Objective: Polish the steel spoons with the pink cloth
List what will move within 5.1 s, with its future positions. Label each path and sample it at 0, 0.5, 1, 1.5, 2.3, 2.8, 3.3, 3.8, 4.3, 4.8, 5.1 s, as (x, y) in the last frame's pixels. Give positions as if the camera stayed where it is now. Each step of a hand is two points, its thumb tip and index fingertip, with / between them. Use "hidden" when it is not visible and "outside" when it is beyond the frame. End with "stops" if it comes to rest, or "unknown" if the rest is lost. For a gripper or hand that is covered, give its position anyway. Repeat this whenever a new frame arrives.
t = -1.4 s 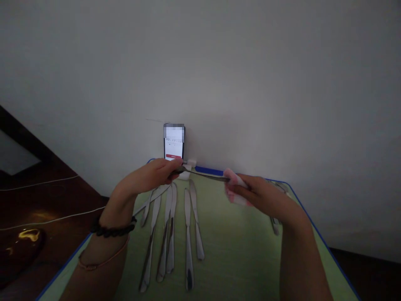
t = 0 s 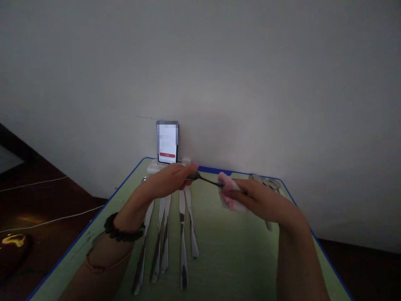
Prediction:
pink and white cloth: (229, 191) (226, 201) (235, 192) (223, 202) (227, 199) (239, 197) (244, 198) (248, 196) (220, 205) (207, 190) (202, 193)
steel spoon: (214, 183) (216, 192) (215, 183) (213, 190) (213, 188) (217, 187) (214, 186) (217, 182) (206, 182) (197, 181) (195, 183)
left hand: (196, 166)/(186, 183) (204, 181)/(192, 192) (194, 164)/(181, 182) (217, 181)/(197, 197) (213, 186)/(203, 192) (198, 174)/(187, 184) (193, 169)/(179, 181) (196, 167)/(185, 182) (213, 183)/(195, 196) (193, 186)/(201, 169) (190, 188)/(200, 174)
right hand: (227, 190)/(231, 204) (222, 198)/(228, 213) (230, 191)/(232, 202) (220, 199)/(222, 207) (221, 196)/(225, 207) (232, 196)/(240, 208) (239, 197)/(248, 212) (246, 192)/(248, 207) (211, 195)/(219, 210) (204, 179)/(205, 187) (200, 181)/(201, 188)

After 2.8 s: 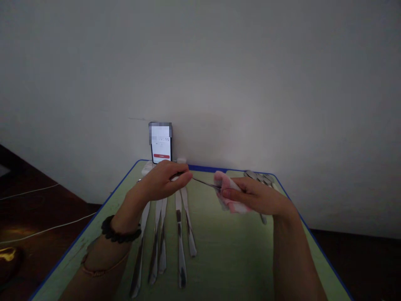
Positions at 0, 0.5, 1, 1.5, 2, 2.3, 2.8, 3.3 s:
pink and white cloth: (230, 192) (234, 192) (238, 191) (212, 201) (199, 188) (195, 191) (212, 200) (204, 192)
steel spoon: (208, 184) (205, 182) (209, 179) (198, 179) (190, 180) (188, 182) (200, 186) hidden
left hand: (189, 172)/(179, 183) (184, 167)/(170, 180) (187, 165)/(177, 181) (205, 180)/(188, 195) (186, 185)/(194, 168) (184, 187)/(193, 172) (191, 175)/(181, 184) (191, 186)/(196, 180)
right hand: (223, 191)/(231, 203) (229, 191)/(238, 206) (235, 187)/(239, 201) (202, 192)/(211, 206) (196, 177)/(198, 185) (192, 179)/(194, 186) (205, 185)/(214, 197) (200, 181)/(202, 185)

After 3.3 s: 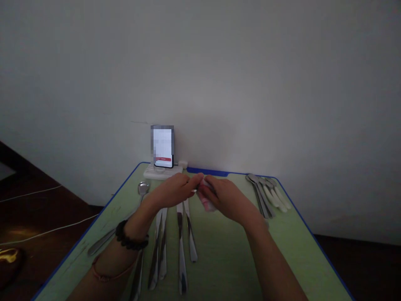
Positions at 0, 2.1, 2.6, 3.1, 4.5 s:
pink and white cloth: (206, 196) (211, 183) (216, 180) (209, 186) (204, 186)
left hand: (192, 190)/(198, 184) (194, 183)/(196, 180) (192, 165)/(187, 178) (193, 165)/(188, 178) unknown
right hand: (202, 185)/(203, 189) (221, 191)/(209, 176) (223, 182)/(215, 169) (213, 185)/(207, 181) (203, 186)/(205, 184)

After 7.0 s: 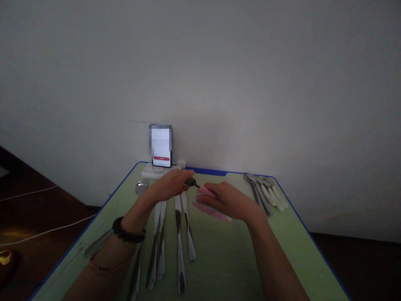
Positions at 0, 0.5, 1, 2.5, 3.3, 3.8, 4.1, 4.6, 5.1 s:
pink and white cloth: (210, 205) (223, 207) (223, 214) (225, 213) (223, 211) (235, 230) (234, 233) (234, 225) (212, 229)
steel spoon: (200, 187) (203, 186) (204, 191) (200, 187) (194, 183) (198, 197) (202, 200) (198, 193) (193, 195)
left hand: (183, 185)/(192, 180) (182, 177)/(179, 180) (186, 179)/(183, 184) (184, 174)/(171, 185) (171, 165)/(158, 178) (177, 170)/(164, 185) (183, 171)/(174, 187) (180, 174)/(166, 183) (200, 197)/(184, 201)
right hand: (199, 200)/(208, 202) (211, 195)/(226, 203) (208, 200)/(225, 206) (211, 196)/(221, 206) (211, 192)/(219, 204) (223, 222)/(222, 229) (228, 227)/(225, 232) (214, 205)/(222, 222) (195, 205)/(205, 217)

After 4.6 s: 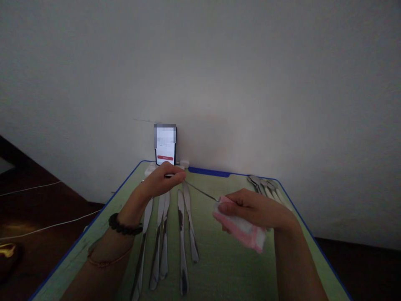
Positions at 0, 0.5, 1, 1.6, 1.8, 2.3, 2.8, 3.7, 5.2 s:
pink and white cloth: (241, 227) (218, 231) (221, 213) (220, 212) (220, 212) (220, 212) (220, 212) (220, 212) (211, 229)
steel spoon: (204, 193) (197, 196) (199, 190) (210, 186) (231, 185) (246, 187) (247, 192) hidden (252, 203)
long round-bowled steel spoon: (142, 202) (142, 202) (142, 202) (142, 202) (142, 202) (142, 202) (142, 202) (142, 202) (162, 216)
left hand: (185, 174)/(171, 182) (205, 197)/(189, 201) (184, 175)/(170, 182) (209, 186)/(200, 185) (212, 190)/(209, 177) (212, 197)/(211, 192) (211, 196)/(211, 188) (206, 193)/(199, 194) (180, 182)/(172, 191)
right hand: (220, 206)/(228, 224) (200, 206)/(210, 218) (208, 199)/(214, 208) (211, 188)/(208, 193) (231, 187)/(230, 193) (248, 188)/(250, 185) (245, 189)/(248, 191) (229, 183)/(232, 186) (194, 221)/(205, 214)

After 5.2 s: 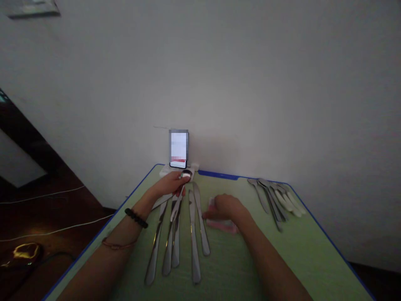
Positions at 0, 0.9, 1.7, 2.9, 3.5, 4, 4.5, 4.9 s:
pink and white cloth: (221, 222) (223, 207) (227, 197) (234, 193) (239, 190) (235, 193) (233, 194) (239, 190)
long round-bowled steel spoon: (178, 203) (202, 201) (210, 205) (215, 203) (215, 202) stops
left hand: (192, 177)/(184, 187) (208, 194)/(210, 189) (219, 203)/(218, 204) (217, 204)/(214, 205) (217, 203)/(215, 208) (219, 205)/(213, 215) (218, 205)/(214, 209) (217, 203)/(218, 196)
right hand: (204, 215)/(215, 211) (216, 218)/(221, 209) (231, 201)/(229, 195) (239, 188)/(236, 186) (241, 190)/(237, 185) (246, 186)/(237, 186) (237, 189)/(233, 188) (245, 186)/(241, 186)

